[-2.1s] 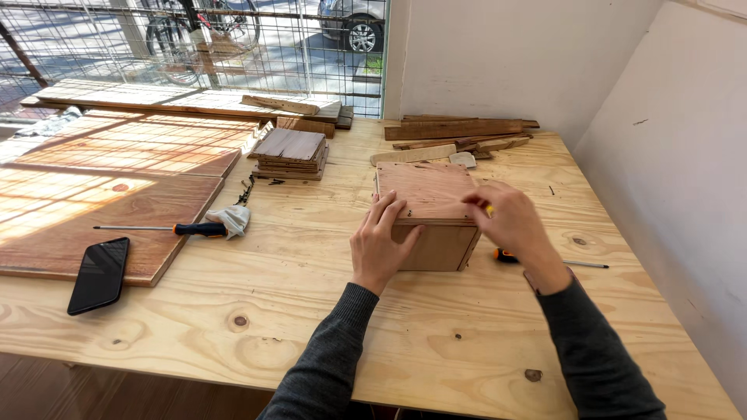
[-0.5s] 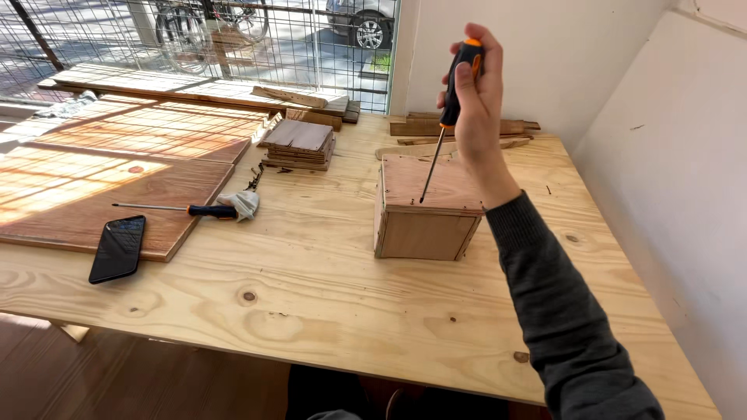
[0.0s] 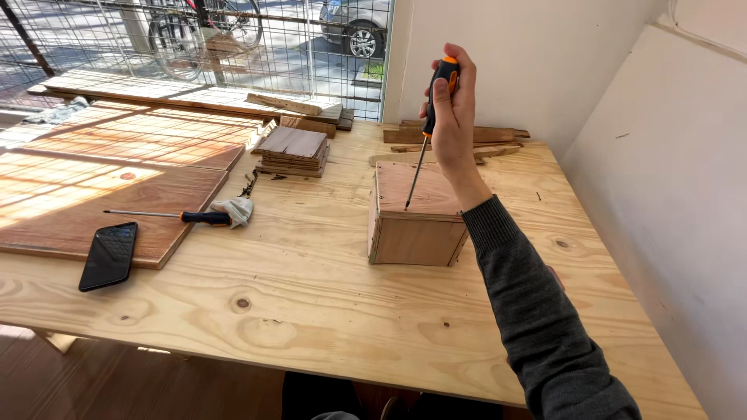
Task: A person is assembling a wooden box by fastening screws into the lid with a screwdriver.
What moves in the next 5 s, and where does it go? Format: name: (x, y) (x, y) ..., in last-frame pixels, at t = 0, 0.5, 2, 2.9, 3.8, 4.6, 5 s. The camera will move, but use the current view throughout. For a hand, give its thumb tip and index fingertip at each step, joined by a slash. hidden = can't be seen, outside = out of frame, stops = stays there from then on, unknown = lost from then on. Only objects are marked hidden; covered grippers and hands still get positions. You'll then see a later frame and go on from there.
black and orange screwdriver: (430, 126) (437, 127) (423, 134) (432, 137) (430, 136) (429, 144) (427, 145)
right hand: (440, 78)/(444, 51) (447, 82)/(452, 56) (427, 94)/(421, 66) (435, 105)/(426, 97) (442, 77)/(424, 64) (415, 108)/(424, 78) (419, 107)/(421, 83)

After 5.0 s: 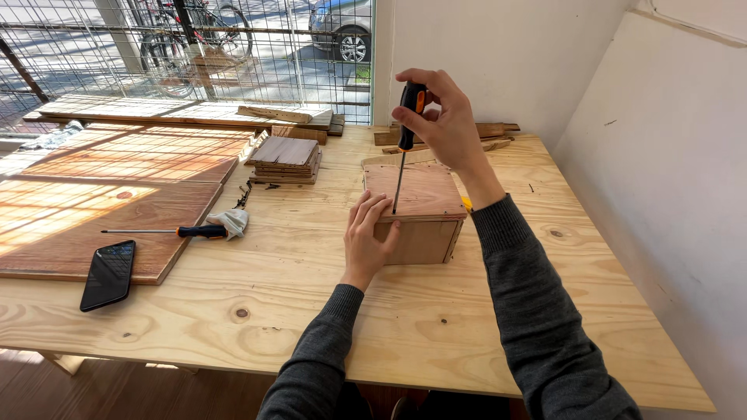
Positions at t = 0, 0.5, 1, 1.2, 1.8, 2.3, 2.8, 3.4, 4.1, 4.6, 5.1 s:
black and orange screwdriver: (406, 142) (409, 146) (401, 147) (405, 144) (474, 198) (482, 209) (498, 262) (485, 272) stops
wooden box with lid: (413, 212) (413, 213) (413, 213) (413, 213) (413, 214) (390, 220) (381, 217) (378, 217) (382, 215) stops
left hand: (394, 221)/(392, 201) (395, 222)/(392, 201) (394, 222)/(391, 202) (394, 222)/(391, 202) (419, 247)/(414, 219) (405, 242)/(364, 214) (351, 223)/(343, 201) (352, 223)/(343, 206) (390, 240)/(373, 213) stops
right hand: (398, 106)/(398, 82) (412, 109)/(409, 78) (389, 115)/(392, 82) (393, 112)/(400, 77) (443, 182)/(450, 169) (450, 215)/(448, 202) (441, 280)/(450, 269) (492, 221)/(491, 216) (492, 223)/(493, 221) (409, 222)/(412, 219) (400, 220)/(406, 217)

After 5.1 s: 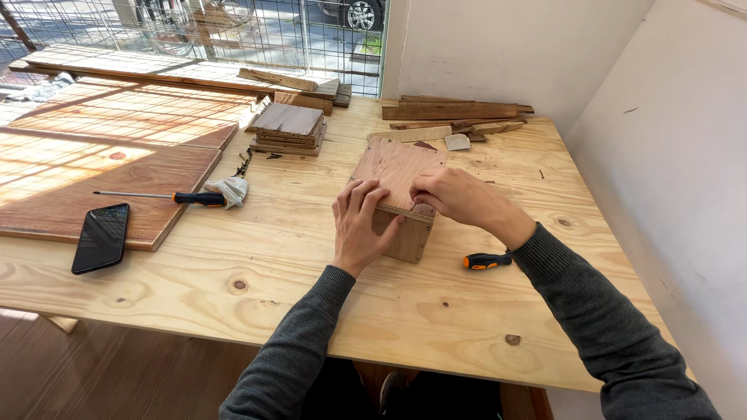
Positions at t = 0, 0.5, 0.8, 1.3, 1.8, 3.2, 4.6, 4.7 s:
black and orange screwdriver: (503, 259) (503, 259) (503, 259) (532, 165) (458, 117) (432, 129) (450, 134) (449, 134)
left hand: (403, 218)/(389, 193) (404, 220)/(390, 194) (405, 219)/(390, 194) (408, 218)/(398, 199) (417, 213)/(417, 205) (417, 218)/(412, 205) (429, 228)/(416, 199) (428, 228)/(417, 199)
right hand: (412, 200)/(419, 198) (417, 213)/(419, 209) (480, 251)/(469, 233) (518, 168)/(519, 146) (480, 52)/(471, 31) (432, 89)/(435, 51) (450, 85)/(471, 52) (458, 81)/(471, 50)

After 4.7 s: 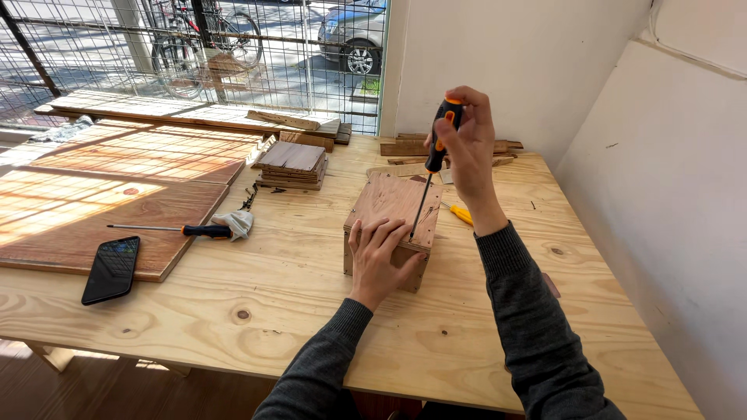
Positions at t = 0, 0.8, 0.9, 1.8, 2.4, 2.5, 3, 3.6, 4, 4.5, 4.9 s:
right hand: (442, 120)/(453, 94) (442, 123)/(454, 96) (438, 124)/(452, 98) (426, 116)/(438, 100) (431, 117)/(444, 103) (436, 117)/(443, 103) (435, 118)/(444, 102) (449, 104)/(446, 102) (432, 99)/(429, 106) (443, 114)/(423, 101) (435, 119)/(435, 98)

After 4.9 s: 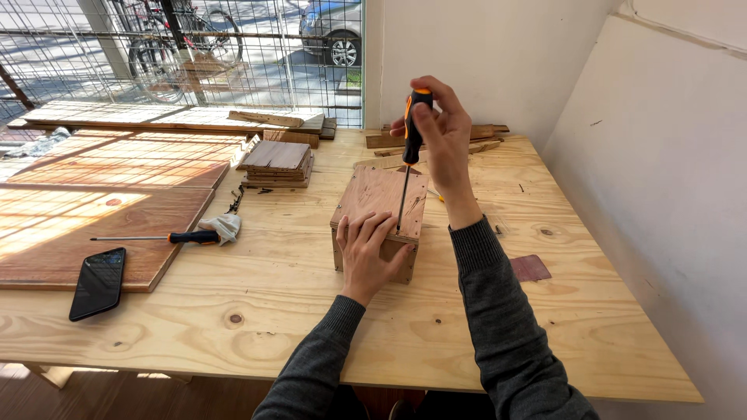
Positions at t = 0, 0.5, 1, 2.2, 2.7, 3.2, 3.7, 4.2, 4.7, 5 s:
right hand: (413, 107)/(412, 86) (408, 111)/(411, 86) (423, 110)/(422, 83) (422, 103)/(410, 86) (422, 104)/(415, 81) (411, 107)/(424, 85) (418, 107)/(420, 87) (400, 117)/(427, 95) (414, 104)/(415, 85) (427, 102)/(431, 84)

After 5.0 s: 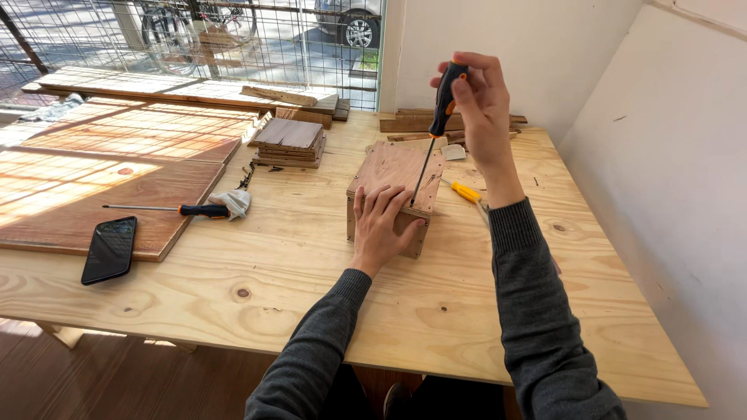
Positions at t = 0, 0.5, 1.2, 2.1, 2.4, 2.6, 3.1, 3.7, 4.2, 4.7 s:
black and orange screwdriver: (437, 128) (430, 133) (426, 129) (431, 131) (434, 130) (423, 134) (424, 132) (431, 132) (428, 135) (421, 136)
right hand: (450, 80)/(455, 60) (416, 89)/(437, 64) (434, 84)/(437, 59) (422, 92)/(441, 63) (431, 85)/(450, 63) (418, 90)/(431, 69) (433, 84)/(434, 67) (430, 78)/(441, 67) (447, 59)/(432, 81) (420, 64)/(416, 89)

